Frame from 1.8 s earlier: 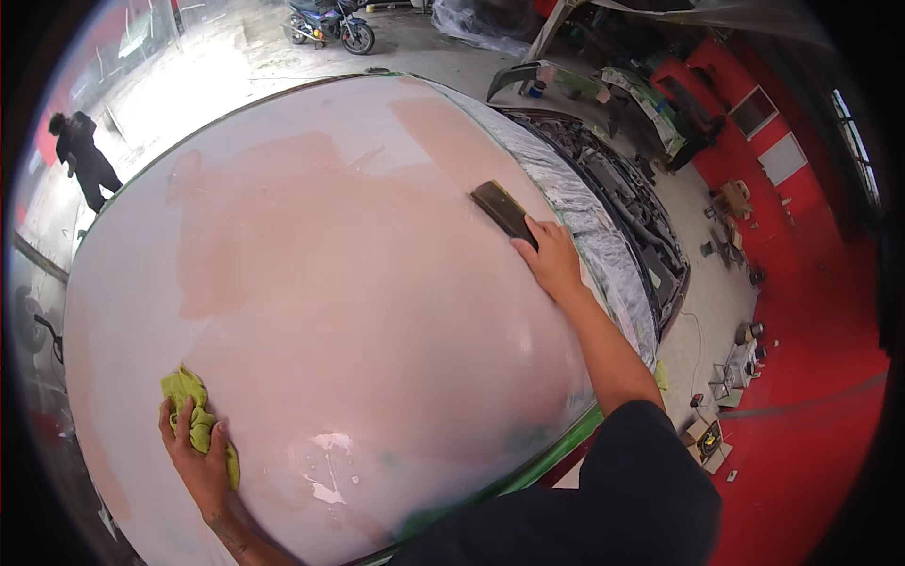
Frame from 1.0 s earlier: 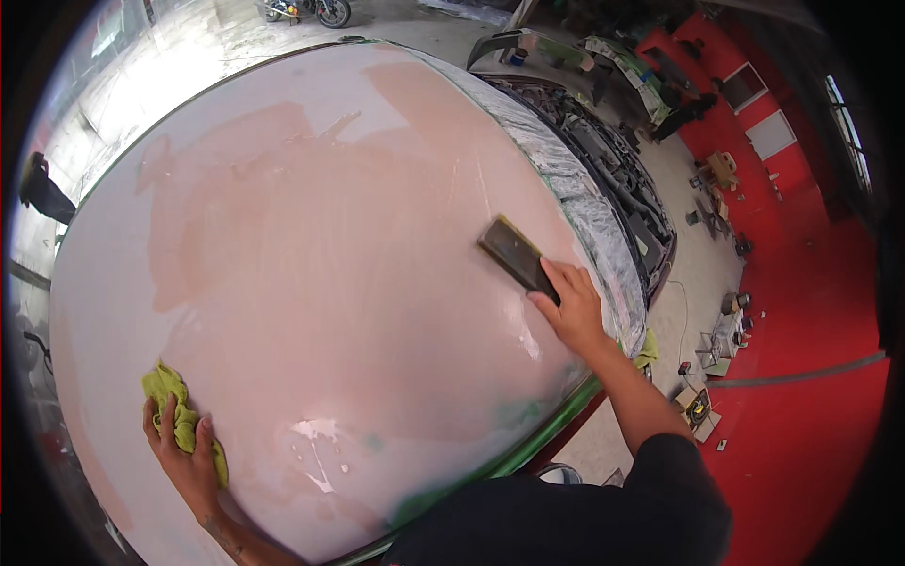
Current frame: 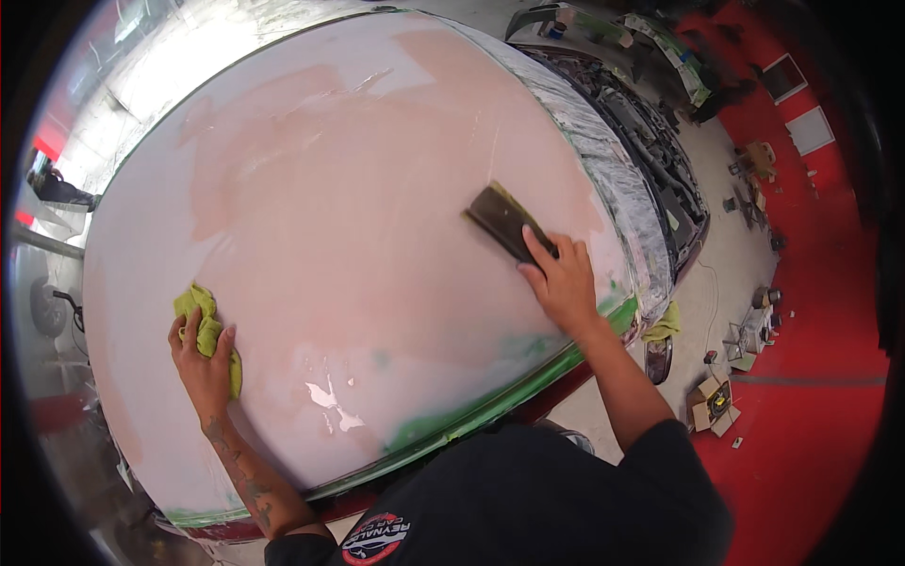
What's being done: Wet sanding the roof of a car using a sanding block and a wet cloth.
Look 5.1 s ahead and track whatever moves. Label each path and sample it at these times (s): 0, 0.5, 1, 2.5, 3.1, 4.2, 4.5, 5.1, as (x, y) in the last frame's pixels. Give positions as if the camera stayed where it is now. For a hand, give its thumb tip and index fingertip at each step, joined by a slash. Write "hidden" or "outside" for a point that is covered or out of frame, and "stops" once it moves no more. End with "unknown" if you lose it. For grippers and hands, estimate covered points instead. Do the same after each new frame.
long black sanding block with sandpaper: (518, 231) (488, 196) (507, 118) (509, 146) (534, 141) (534, 94) (534, 136) (537, 114)
crumpled lime-green cloth: (206, 330) (423, 194) (243, 229) (180, 382) stops
left hand: (224, 325)/(197, 306) (439, 186)/(417, 167) (245, 229)/(236, 209) (198, 392)/(169, 376) (198, 389)/(170, 373) (198, 389)/(170, 374) (194, 396)/(167, 381) (194, 396)/(167, 381)
right hand: (527, 262)/(531, 225) (487, 231)/(493, 196) (502, 144)/(507, 118) (517, 171)/(526, 141) (533, 162)/(547, 141) (535, 111)/(547, 99) (534, 150)/(545, 131) (537, 131)/(549, 117)

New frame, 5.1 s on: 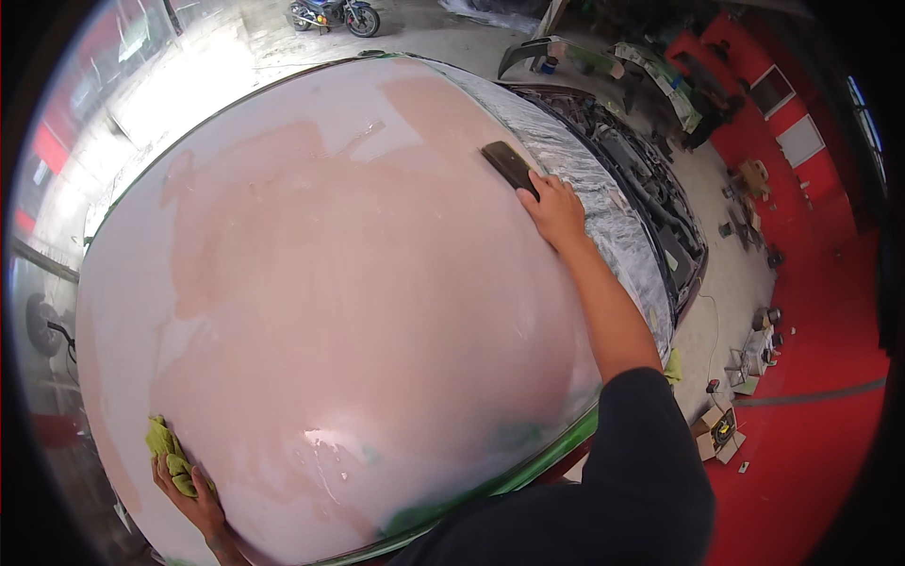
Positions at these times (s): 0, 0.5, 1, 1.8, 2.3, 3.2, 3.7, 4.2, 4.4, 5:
long black sanding block with sandpaper: (519, 174) (559, 311) (515, 167) (497, 289) (412, 185) (356, 415) (290, 320) (282, 250) (341, 402) (380, 396)
left hand: (188, 470)/(160, 454) (186, 467)/(160, 453) (189, 466)/(162, 450) (188, 464)/(162, 450) (197, 457)/(168, 442) (203, 464)/(170, 451) stops
right hand: (520, 194)/(532, 175) (557, 337)/(571, 301) (517, 185)/(531, 166) (512, 324)/(511, 285) (421, 225)/(415, 192) (388, 427)/(348, 402) (318, 345)/(289, 313) (301, 276)/(290, 243) (372, 414)/(329, 389) (403, 409)/(375, 375)

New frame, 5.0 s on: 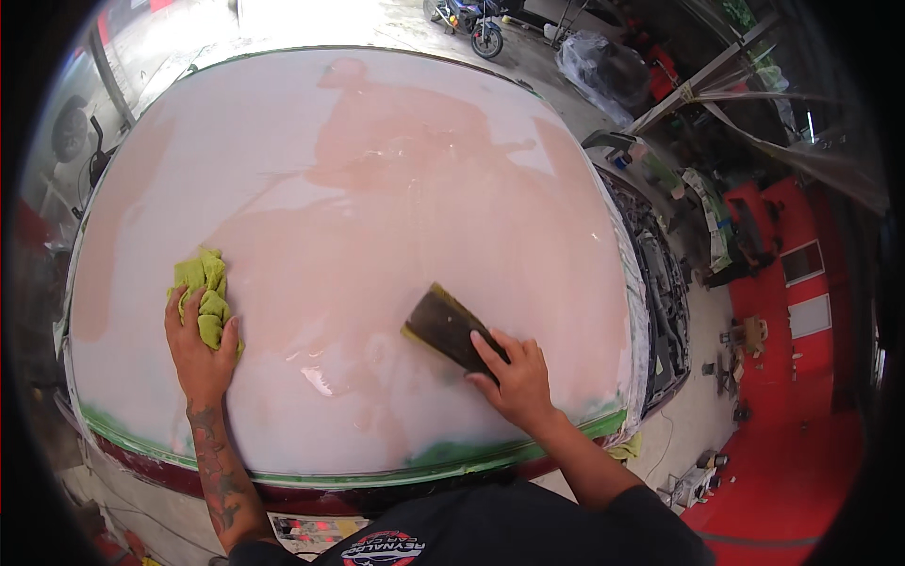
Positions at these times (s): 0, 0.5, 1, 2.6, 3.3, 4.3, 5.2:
long black sanding block with sandpaper: (464, 338) (481, 219) (466, 164) (509, 305) (479, 372) (458, 209) (566, 203)
right hand: (472, 358)/(476, 317) (485, 252)/(491, 219) (472, 194)/(471, 167) (522, 326)/(519, 291) (500, 398)/(488, 366) (479, 233)/(470, 202) (567, 220)/(574, 201)

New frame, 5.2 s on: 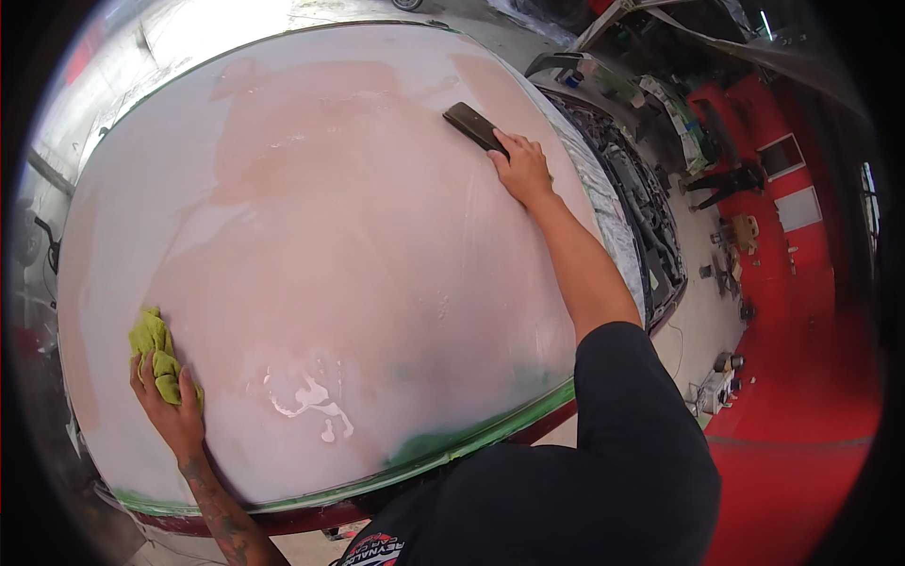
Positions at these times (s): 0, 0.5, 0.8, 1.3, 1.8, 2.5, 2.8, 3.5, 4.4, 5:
long black sanding block with sandpaper: (486, 136) (517, 302) (545, 160) (555, 207) (557, 248) (557, 192) (539, 153) (502, 159) (517, 157) (528, 195)
crumpled lime-green cloth: (160, 355) (149, 363) (153, 357) (164, 377) (154, 379) (150, 372) (155, 362) (153, 370) (150, 375) (149, 377)
left hand: (179, 370)/(152, 348) (161, 376)/(137, 359) (163, 375)/(141, 357) (181, 397)/(154, 374) (169, 399)/(142, 375) (169, 398)/(143, 372) (173, 387)/(149, 364) (174, 394)/(149, 371) (170, 398)/(145, 373) (167, 400)/(142, 376)
right hand: (492, 153)/(495, 130) (527, 335)/(530, 297) (546, 178)/(554, 161) (554, 229)/(565, 206) (556, 277)/(569, 250) (555, 212)/(567, 193) (539, 170)/(548, 156) (503, 185)/(510, 159) (521, 180)/(530, 157) (531, 222)/(540, 196)

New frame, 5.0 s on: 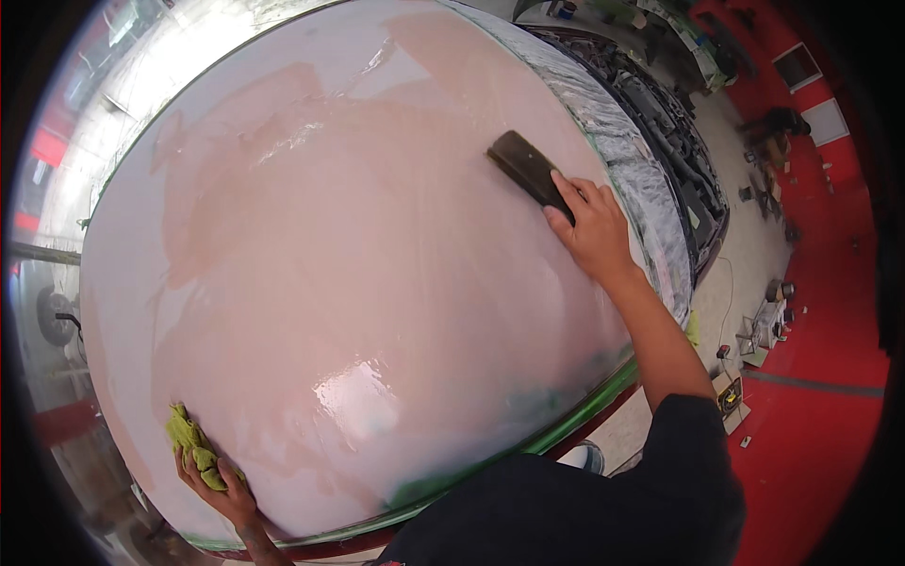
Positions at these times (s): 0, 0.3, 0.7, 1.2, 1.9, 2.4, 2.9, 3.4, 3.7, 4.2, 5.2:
long black sanding block with sandpaper: (542, 178) (530, 99) (543, 125) (559, 162) (554, 103) (582, 182) (585, 152) (585, 136) (560, 279) (550, 179) (414, 293)
right hand: (549, 211)/(556, 176) (537, 119)/(545, 100) (549, 146)/(556, 122) (563, 190)/(571, 159) (555, 119)/(567, 101) (584, 210)/(602, 179) (579, 172)/(598, 152) (585, 161)/(602, 141) (564, 326)/(581, 280) (553, 214)/(560, 177) (454, 324)/(424, 288)

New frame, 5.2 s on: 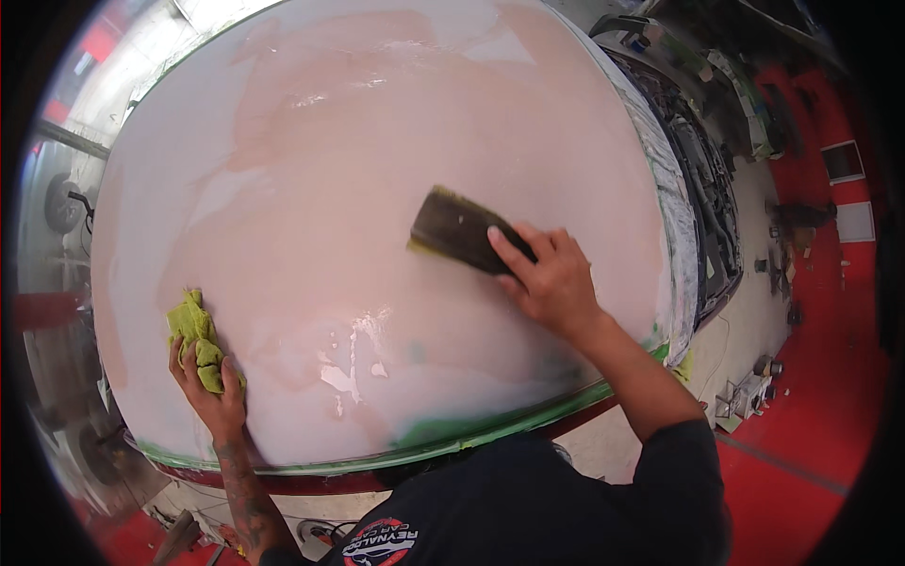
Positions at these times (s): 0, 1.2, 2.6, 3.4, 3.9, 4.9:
long black sanding block with sandpaper: (481, 239) (429, 320) (545, 265) (628, 273) (654, 346) (646, 356)
crumpled lime-green cloth: (199, 338) (203, 333) (199, 335) (312, 321) (437, 265) (283, 183)
left hand: (221, 361)/(196, 340) (229, 353)/(199, 332) (221, 358)/(197, 337) (344, 361)/(319, 327) (478, 302)/(454, 249) (302, 177)/(275, 167)
right hand: (506, 279)/(494, 235) (459, 341)/(431, 308) (561, 299)/(556, 258) (641, 278)/(629, 250) (667, 360)/(656, 333) (659, 378)/(648, 346)

